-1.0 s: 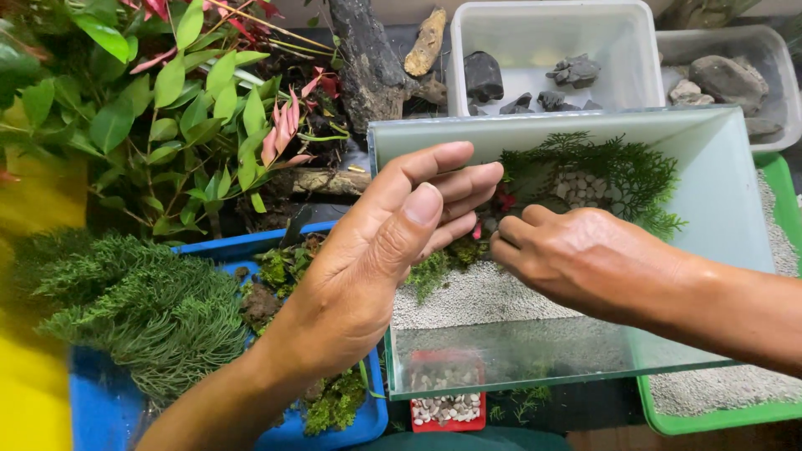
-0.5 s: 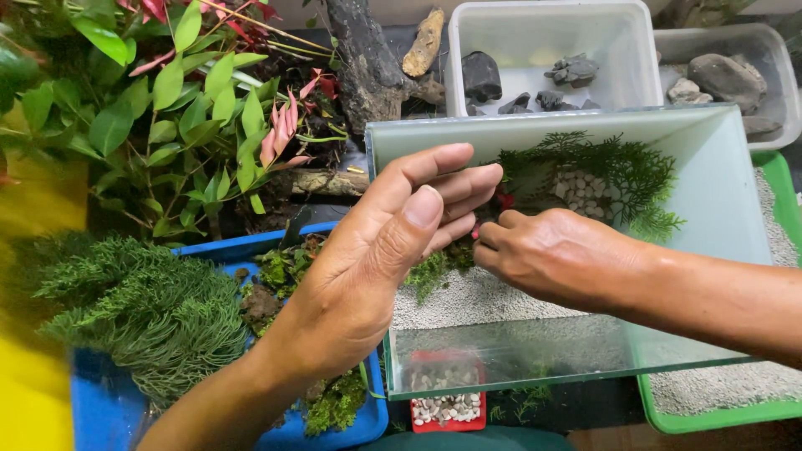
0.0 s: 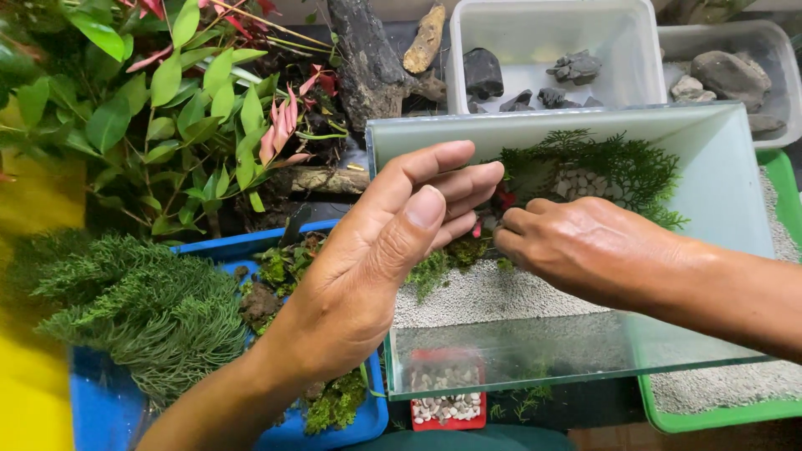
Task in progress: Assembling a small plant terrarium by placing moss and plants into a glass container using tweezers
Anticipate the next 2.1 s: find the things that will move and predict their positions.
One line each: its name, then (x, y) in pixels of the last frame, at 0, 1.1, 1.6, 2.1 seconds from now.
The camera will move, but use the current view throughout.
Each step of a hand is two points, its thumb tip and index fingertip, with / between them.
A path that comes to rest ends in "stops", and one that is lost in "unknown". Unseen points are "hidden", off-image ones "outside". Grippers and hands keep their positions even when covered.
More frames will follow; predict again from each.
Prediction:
right hand: (535, 243)/(529, 251) (509, 247)/(503, 253) (513, 245)/(502, 249) (523, 247)/(521, 254)

